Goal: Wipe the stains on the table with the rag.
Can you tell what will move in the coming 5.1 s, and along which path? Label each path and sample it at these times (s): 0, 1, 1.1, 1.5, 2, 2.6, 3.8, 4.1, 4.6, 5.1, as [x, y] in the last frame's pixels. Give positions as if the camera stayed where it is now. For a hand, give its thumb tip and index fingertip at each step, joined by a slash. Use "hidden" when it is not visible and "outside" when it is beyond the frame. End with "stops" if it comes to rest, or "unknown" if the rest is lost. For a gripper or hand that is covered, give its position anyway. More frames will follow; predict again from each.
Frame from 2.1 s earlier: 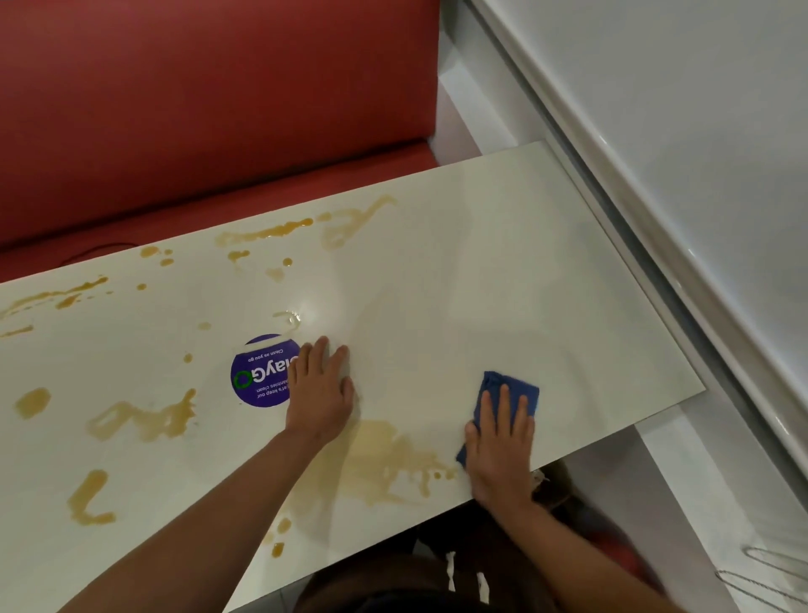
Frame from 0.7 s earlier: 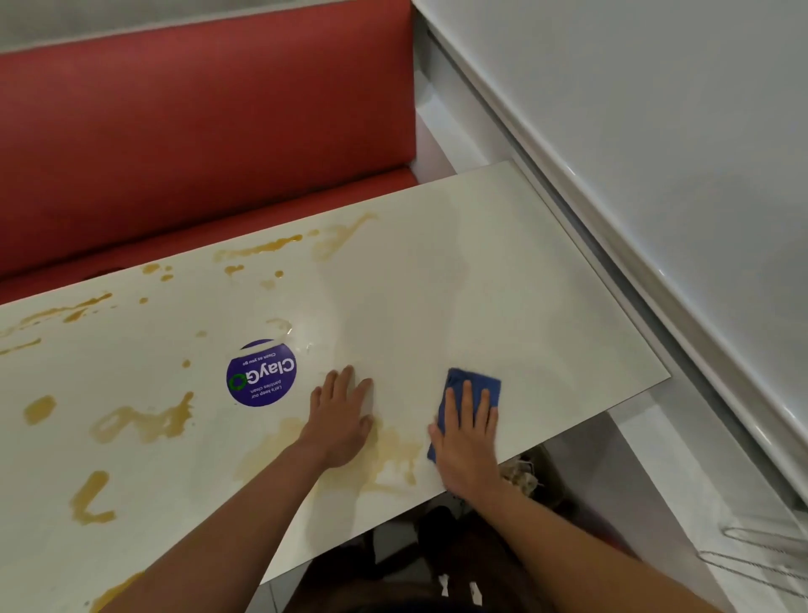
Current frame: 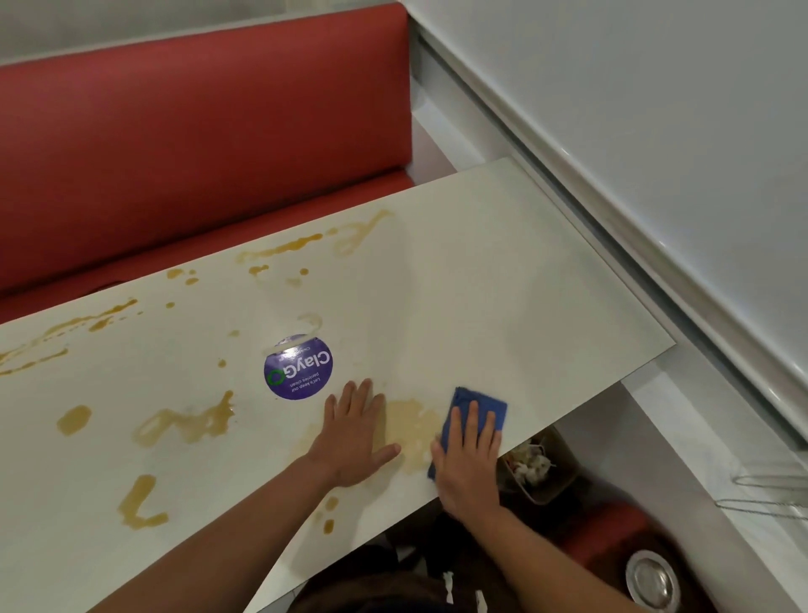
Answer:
blue rag: [468, 435] [497, 405] [494, 404] [451, 433] [444, 432] [426, 433] [438, 416] [414, 386] [472, 377] [498, 393]
left hand: [397, 442]/[379, 389] [301, 424]/[290, 392] [298, 424]/[289, 391] [297, 421]/[290, 393] [297, 422]/[291, 393] [299, 425]/[290, 386] stops
right hand: [437, 444]/[457, 419] [480, 406]/[487, 391] [469, 402]/[482, 384] [430, 433]/[432, 397] [419, 440]/[431, 410] [408, 444]/[403, 409] [419, 427]/[415, 389] [385, 396]/[399, 364] [449, 381]/[452, 353] [478, 406]/[476, 405]

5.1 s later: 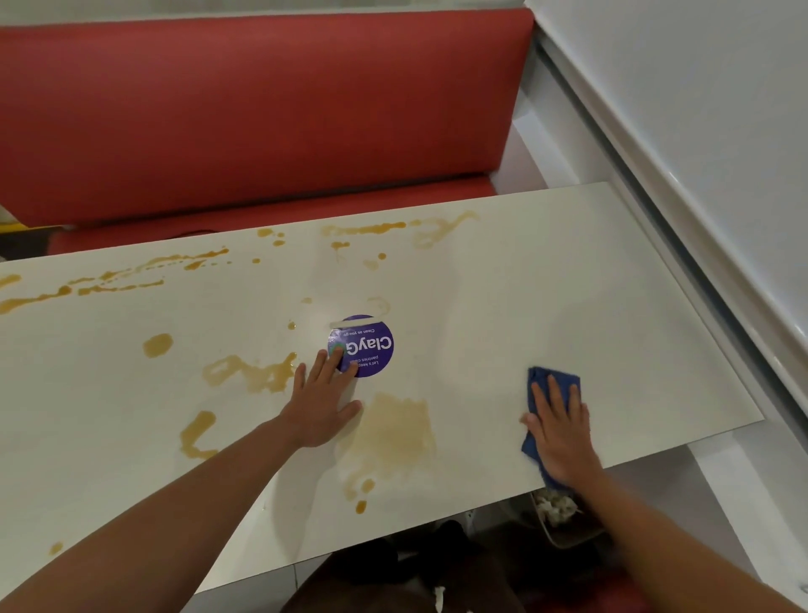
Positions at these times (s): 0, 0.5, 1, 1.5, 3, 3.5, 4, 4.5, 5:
blue rag: [553, 421] [508, 453] [444, 362] [495, 341] [403, 301] [453, 300] [511, 331] [474, 244] [537, 256]
left hand: [358, 399]/[352, 360] [360, 399]/[351, 361] [357, 400]/[351, 362] [360, 397]/[353, 360] [354, 358]/[346, 328] [362, 343]/[349, 321] [399, 303]/[383, 288] [408, 308]/[383, 291] [406, 306]/[383, 289]
right hand: [530, 429]/[525, 427] [497, 471]/[488, 435] [419, 363]/[426, 338] [471, 341]/[478, 317] [387, 313]/[382, 292] [433, 302]/[437, 279] [496, 336]/[494, 318] [455, 250]/[461, 232] [521, 260]/[525, 253]

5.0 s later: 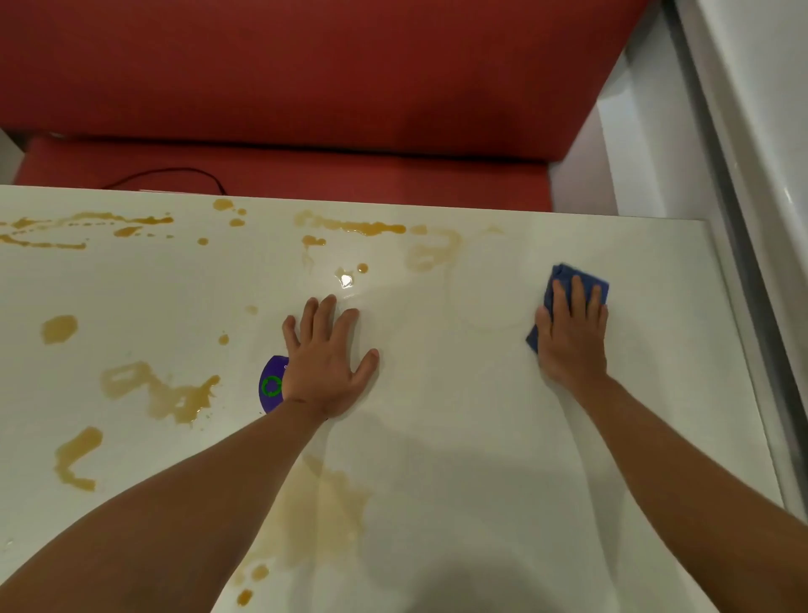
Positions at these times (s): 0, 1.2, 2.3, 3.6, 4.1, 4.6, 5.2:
blue rag: [569, 312] [462, 348] [542, 274] [510, 319] [423, 280] [499, 256] [534, 330]
right hand: [546, 314]/[556, 301] [440, 365]/[439, 331] [517, 276]/[533, 254] [489, 328]/[489, 303] [404, 296]/[404, 265] [470, 259]/[482, 237] [511, 334]/[514, 310]

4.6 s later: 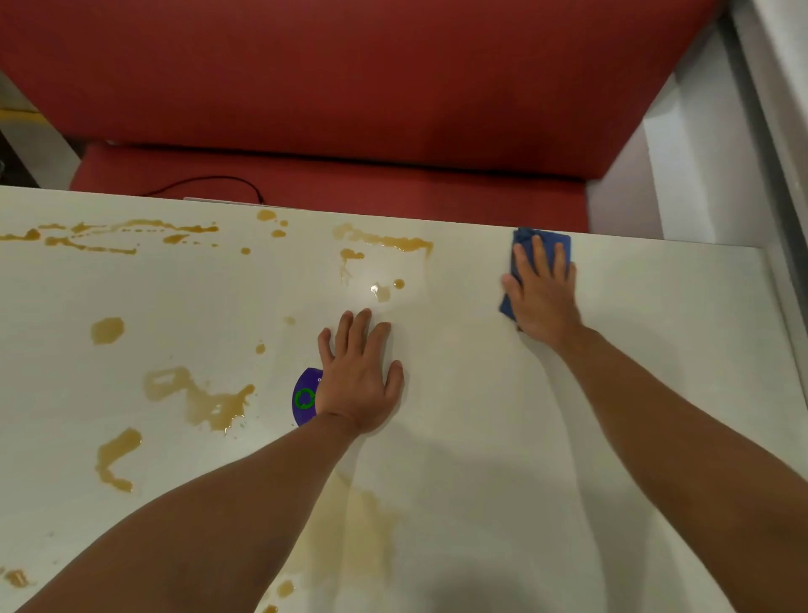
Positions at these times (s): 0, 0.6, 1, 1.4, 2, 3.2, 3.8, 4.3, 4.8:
blue rag: [538, 277] [573, 356] [458, 293] [551, 358] [440, 315] [466, 399] [403, 380] [449, 286] [479, 365]
left hand: [394, 364]/[383, 329] [393, 363]/[382, 328] [394, 364]/[382, 329] [393, 363]/[382, 328] [394, 363]/[381, 327] [227, 306]/[233, 282] stops
right hand: [508, 279]/[520, 256] [550, 358]/[552, 333] [433, 302]/[439, 274] [526, 364]/[531, 333] [423, 331]/[421, 300] [439, 397]/[454, 366] [377, 387]/[390, 352] [423, 277]/[448, 253] [454, 370]/[469, 335]

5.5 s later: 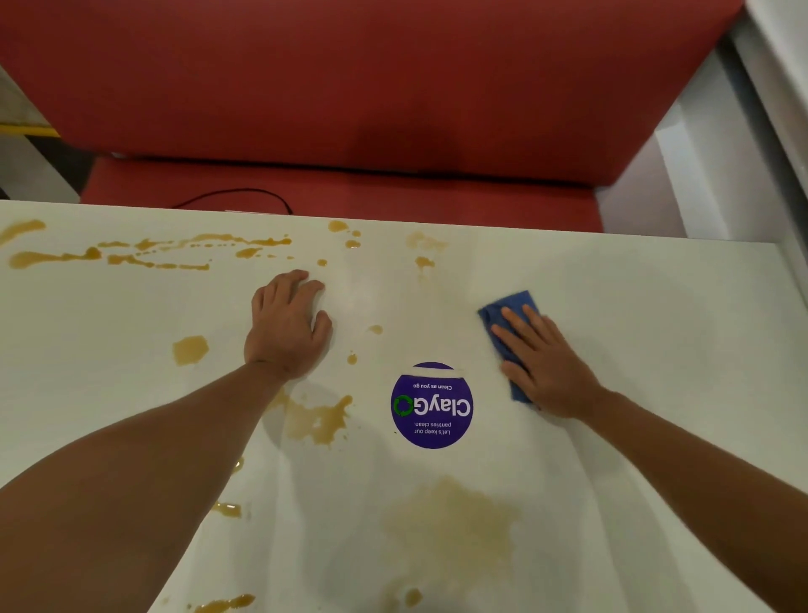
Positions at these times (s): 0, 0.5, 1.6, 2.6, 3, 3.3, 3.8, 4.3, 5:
blue rag: [515, 345] [452, 294] [524, 318] [494, 275] [415, 317] [505, 299] [423, 339] [397, 327] [411, 321]
right hand: [502, 362]/[497, 326] [424, 297]/[438, 268] [505, 325]/[506, 296] [465, 271]/[484, 244] [402, 339]/[395, 303] [479, 301]/[480, 277] [406, 369]/[400, 328] [369, 344]/[375, 303] [386, 334]/[393, 294]

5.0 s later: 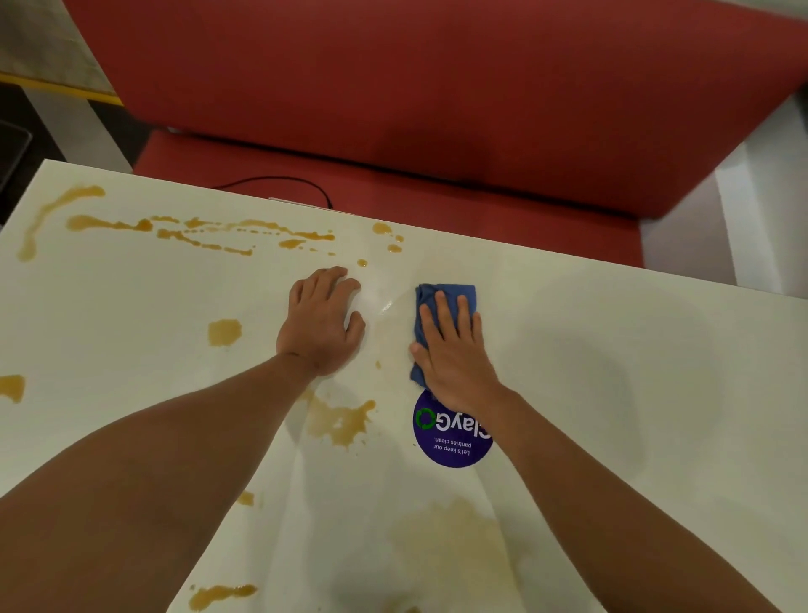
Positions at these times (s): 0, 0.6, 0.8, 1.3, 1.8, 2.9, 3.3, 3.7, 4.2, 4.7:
blue rag: [444, 335] [405, 409] [405, 408] [419, 366] [434, 379] [478, 408] [529, 470] [600, 525] [578, 558] [553, 608]
left hand: [354, 315]/[351, 289] [351, 316]/[351, 289] [352, 315]/[350, 288] [352, 316]/[351, 289] [353, 315]/[352, 289] [355, 318]/[353, 290] [372, 336]/[371, 309] [415, 480]/[421, 443] [417, 548]/[403, 468] outside/[392, 518]
right hand: [418, 344]/[428, 305] [383, 435]/[389, 388] [384, 432]/[388, 388] [395, 374]/[408, 339] [408, 389]/[416, 353] [454, 417]/[461, 378] [505, 473]/[514, 427] [579, 524]/[591, 480] [557, 554]/[569, 508] [524, 611]/[538, 556]

